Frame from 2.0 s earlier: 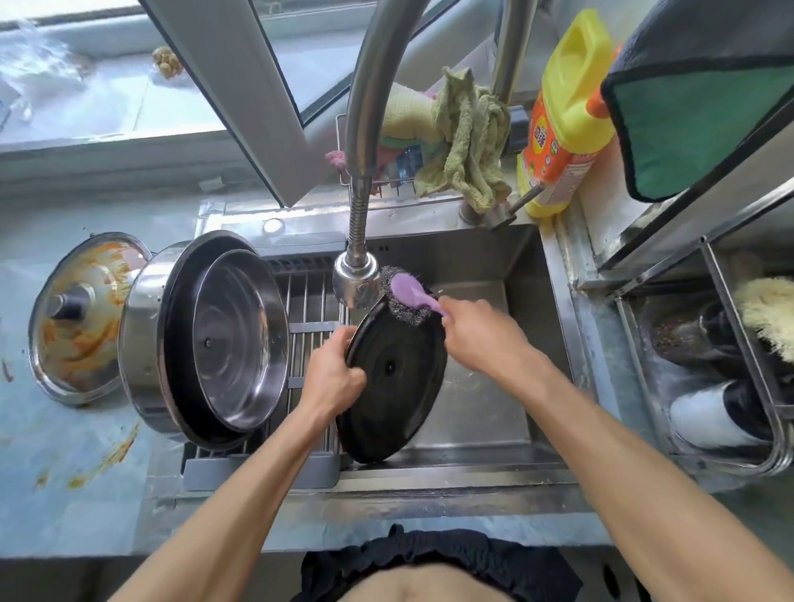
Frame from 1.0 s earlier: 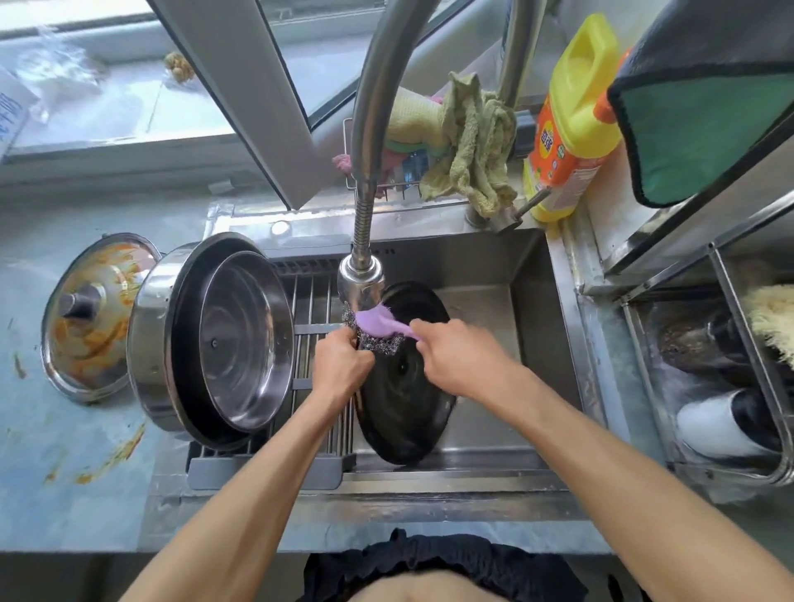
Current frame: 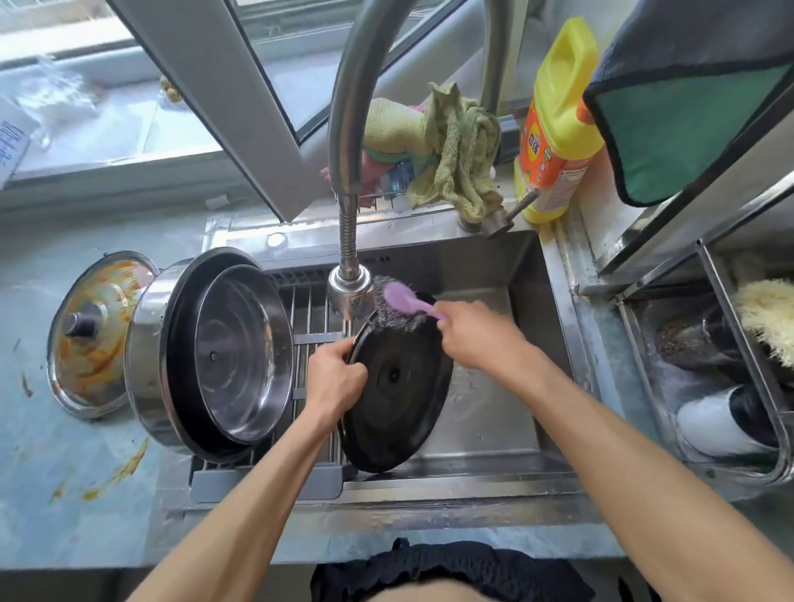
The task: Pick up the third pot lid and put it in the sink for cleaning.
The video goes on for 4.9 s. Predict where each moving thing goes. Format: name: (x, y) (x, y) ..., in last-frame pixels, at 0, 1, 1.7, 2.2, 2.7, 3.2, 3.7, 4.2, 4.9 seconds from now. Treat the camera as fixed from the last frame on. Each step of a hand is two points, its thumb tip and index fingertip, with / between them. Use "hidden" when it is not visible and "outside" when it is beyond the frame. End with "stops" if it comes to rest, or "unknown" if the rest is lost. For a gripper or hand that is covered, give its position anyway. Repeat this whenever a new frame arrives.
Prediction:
clean steel pot lid with black knob: (396, 377) (392, 378) (400, 370) (397, 361) (411, 358) (418, 356) (430, 370) (434, 372) (382, 343)
purple-handled steel wool scrubber: (408, 302) (391, 315) (486, 319) (506, 398) (508, 424) (440, 423) (539, 351) (565, 306) (490, 403)
left hand: (355, 372)/(370, 365) (365, 361)/(380, 345) (337, 387)/(336, 360) (338, 388)/(331, 363) (362, 391)/(354, 361) (373, 389)/(362, 369) (362, 381)/(372, 376) (354, 375)/(354, 370) (308, 366)/(311, 331)
right hand: (442, 323)/(439, 323) (424, 329)/(421, 321) (512, 342)/(503, 349) (537, 432)/(519, 435) (543, 466)/(533, 444) (489, 466)/(480, 435) (536, 394)/(554, 412) (539, 369)/(553, 368) (473, 386)/(471, 363)

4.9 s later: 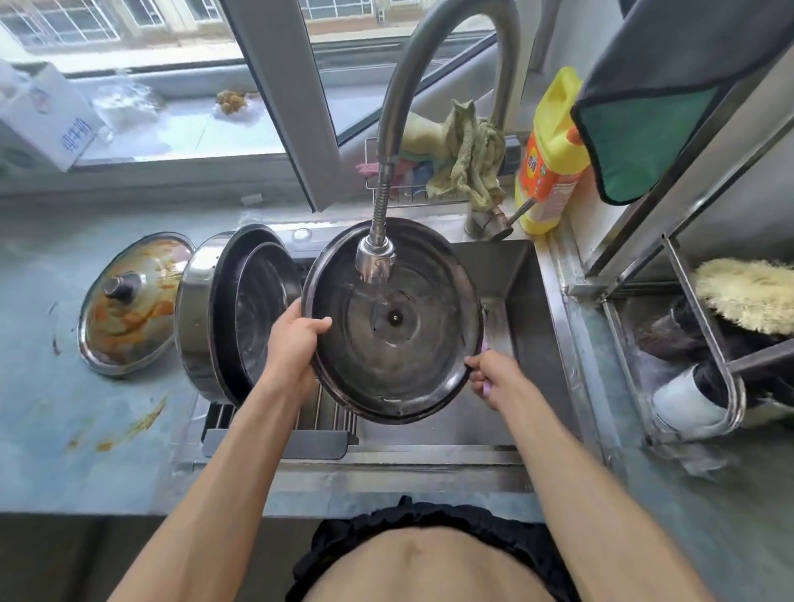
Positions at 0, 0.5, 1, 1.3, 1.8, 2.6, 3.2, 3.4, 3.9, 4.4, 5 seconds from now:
clean steel pot lid with black knob: (393, 319) (424, 302) (458, 314) (458, 320) (481, 345) (433, 383) (410, 333) (413, 359) (415, 358) (413, 356) (419, 339)
purple-handled steel wool scrubber: (486, 386) (536, 286) (573, 264) (577, 271) (568, 278) (447, 324) (453, 317) (408, 333) (416, 286) (399, 311) (504, 307)
left hand: (329, 329)/(335, 298) (355, 331)/(355, 323) (393, 353)/(394, 352) (388, 347)/(392, 345) (393, 334)/(398, 324) (373, 311)/(397, 337) (372, 328)/(383, 320) (368, 332)/(379, 333) (368, 345)/(378, 337) (365, 342)/(374, 337) (349, 343)/(364, 335)
right hand: (471, 371)/(471, 348) (512, 327)/(517, 329) (546, 314)/(559, 308) (549, 320)/(558, 324) (538, 328)/(552, 336) (452, 384)/(470, 379) (477, 336)/(464, 323) (436, 353)/(418, 340) (452, 310)/(430, 290) (446, 334)/(411, 312) (496, 329)/(505, 350)

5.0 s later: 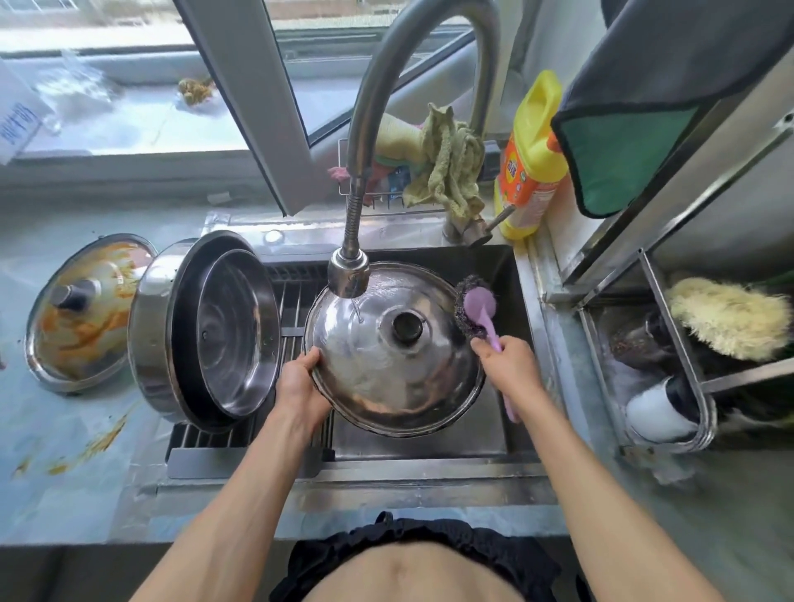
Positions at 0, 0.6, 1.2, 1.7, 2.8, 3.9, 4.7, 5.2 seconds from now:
clean steel pot lid with black knob: (396, 349) (409, 358) (431, 366) (421, 358) (406, 351) (402, 334) (403, 347) (404, 332)
purple-handled steel wool scrubber: (483, 317) (463, 303) (476, 314) (455, 306) (460, 308) (444, 283) (427, 295) (452, 294)
left hand: (323, 354)/(339, 345) (353, 354)/(359, 339) (307, 267)/(358, 265) (366, 309)/(376, 321) (344, 368)/(344, 342) (338, 337)/(339, 329) (334, 337)/(341, 328) (352, 386)/(358, 361)
right hand: (474, 339)/(483, 361) (415, 333)/(448, 341) (441, 351)/(468, 351) (427, 353)/(449, 338) (417, 330)/(444, 337) (410, 338)/(437, 330) (417, 355)/(433, 345) (418, 340)/(441, 336)

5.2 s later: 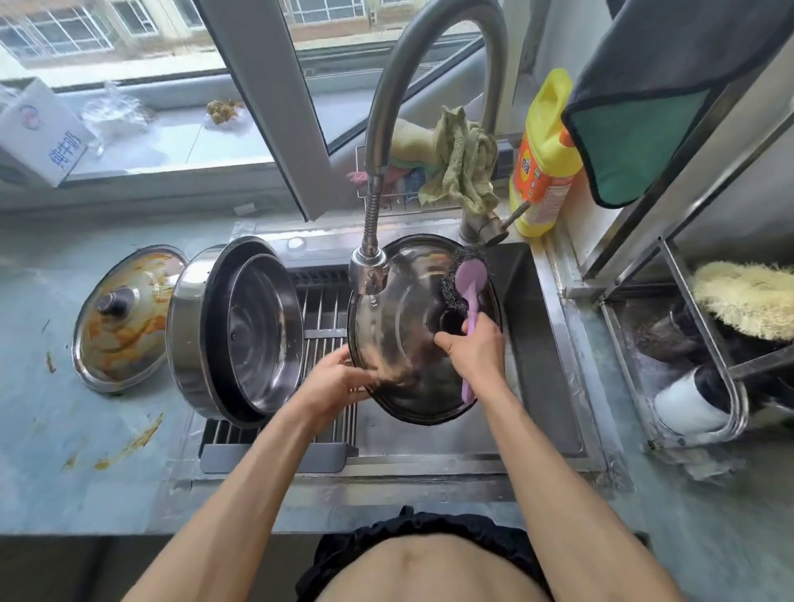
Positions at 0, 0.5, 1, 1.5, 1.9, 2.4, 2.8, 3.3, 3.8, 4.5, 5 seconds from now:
clean steel pot lid with black knob: (423, 329) (417, 336) (422, 347) (413, 352) (466, 333) (458, 342) (451, 341) (394, 335) (388, 328) (400, 309) (446, 316)
purple-handled steel wool scrubber: (470, 290) (469, 289) (473, 299) (459, 289) (562, 288) (578, 298) (575, 321) (509, 349) (479, 353) (522, 308) (571, 279)
left hand: (374, 383)/(379, 358) (371, 375)/(378, 351) (369, 369)/(368, 347) (366, 351)/(369, 339) (430, 349)/(451, 342) (400, 376)/(396, 332) (378, 340)/(384, 343) (340, 344)/(341, 326) (341, 354)/(331, 314) (337, 377)/(331, 341) (383, 380)/(384, 366)
right hand: (438, 336)/(461, 333) (430, 337)/(457, 333) (429, 320)/(456, 331) (437, 328)/(452, 334) (528, 278)/(532, 298) (527, 333)/(538, 328) (534, 357)/(546, 335) (472, 371)/(484, 366) (446, 382)/(456, 375) (480, 344)/(494, 345) (537, 324)/(543, 324)

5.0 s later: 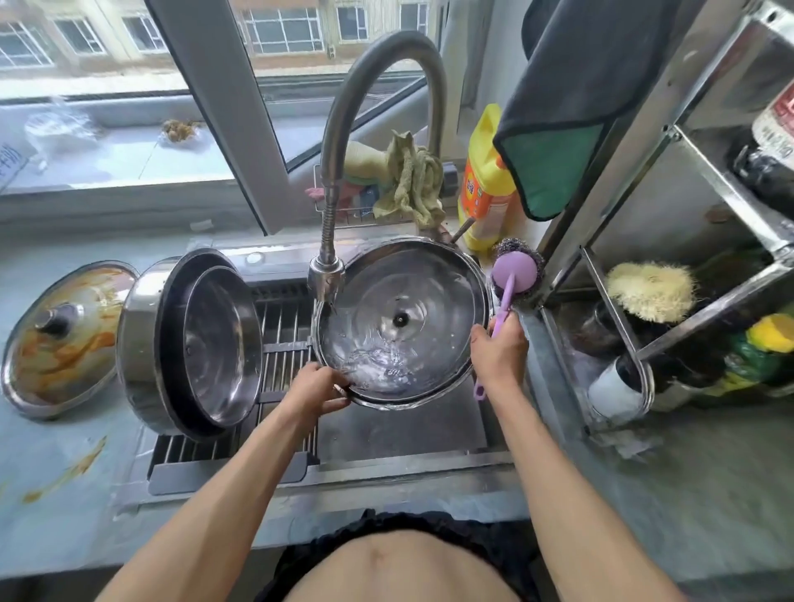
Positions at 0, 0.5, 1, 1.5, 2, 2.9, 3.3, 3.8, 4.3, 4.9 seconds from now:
clean steel pot lid with black knob: (402, 321) (394, 335) (362, 349) (369, 330) (407, 334) (365, 348) (385, 343) (389, 333) (389, 341) (381, 355)
purple-handled steel wool scrubber: (511, 283) (504, 285) (457, 352) (482, 335) (525, 289) (459, 349) (439, 310) (421, 268) (422, 261) (457, 335)
left hand: (344, 387)/(345, 373) (328, 384)/(334, 372) (307, 359)/(300, 344) (299, 383)/(300, 362) (346, 396)/(353, 393) (311, 366)/(300, 343) (329, 324)/(328, 313) (338, 325)/(336, 311) (338, 334)/(333, 317) (332, 346)/(328, 335)
right hand: (484, 325)/(489, 325) (476, 331)/(487, 326) (435, 382)/(440, 384) (437, 374)/(453, 363) (479, 330)/(495, 337) (441, 374)/(446, 379) (448, 311)/(458, 312) (421, 266)/(425, 274) (425, 261)/(432, 261) (452, 357)/(461, 365)

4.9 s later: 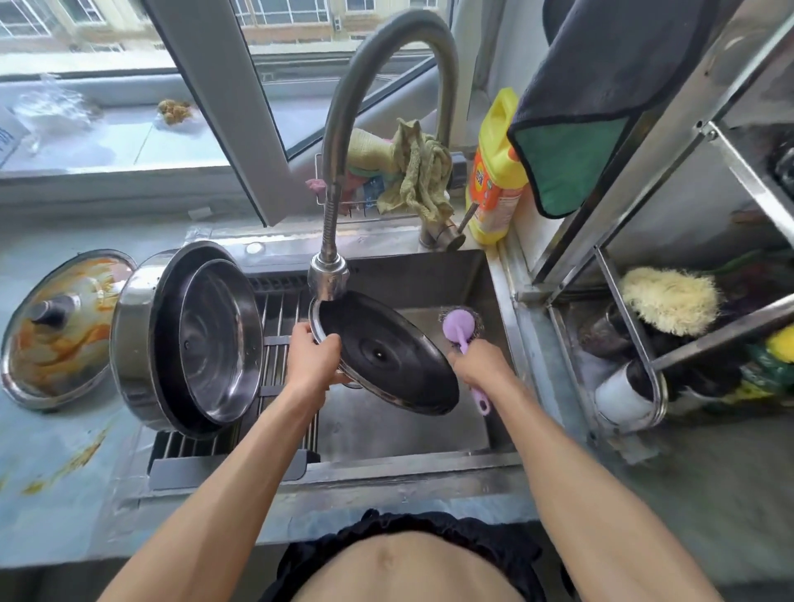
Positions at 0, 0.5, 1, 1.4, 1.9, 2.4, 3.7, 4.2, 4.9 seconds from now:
clean steel pot lid with black knob: (383, 354) (389, 346) (385, 347) (390, 370) (364, 396) (218, 318) (200, 339) (207, 357) (207, 357)
purple-handled steel wool scrubber: (462, 334) (474, 352) (456, 352) (402, 357) (297, 332) (177, 176) (192, 270) (65, 195) (39, 209)
left hand: (333, 344)/(330, 332) (327, 346)/(337, 353) (330, 336)/(336, 338) (346, 325)/(351, 338) (236, 331)/(243, 310) (154, 324)/(161, 277) (143, 330)/(148, 287) (63, 304)/(77, 293) (16, 301)/(34, 298)
right hand: (456, 357)/(464, 364) (465, 387)/(461, 385) (459, 374)/(471, 376) (411, 401)/(420, 382) (332, 360)/(321, 334) (174, 226)/(206, 182) (171, 247)/(184, 269) (100, 235)/(87, 197) (64, 241)/(65, 213)

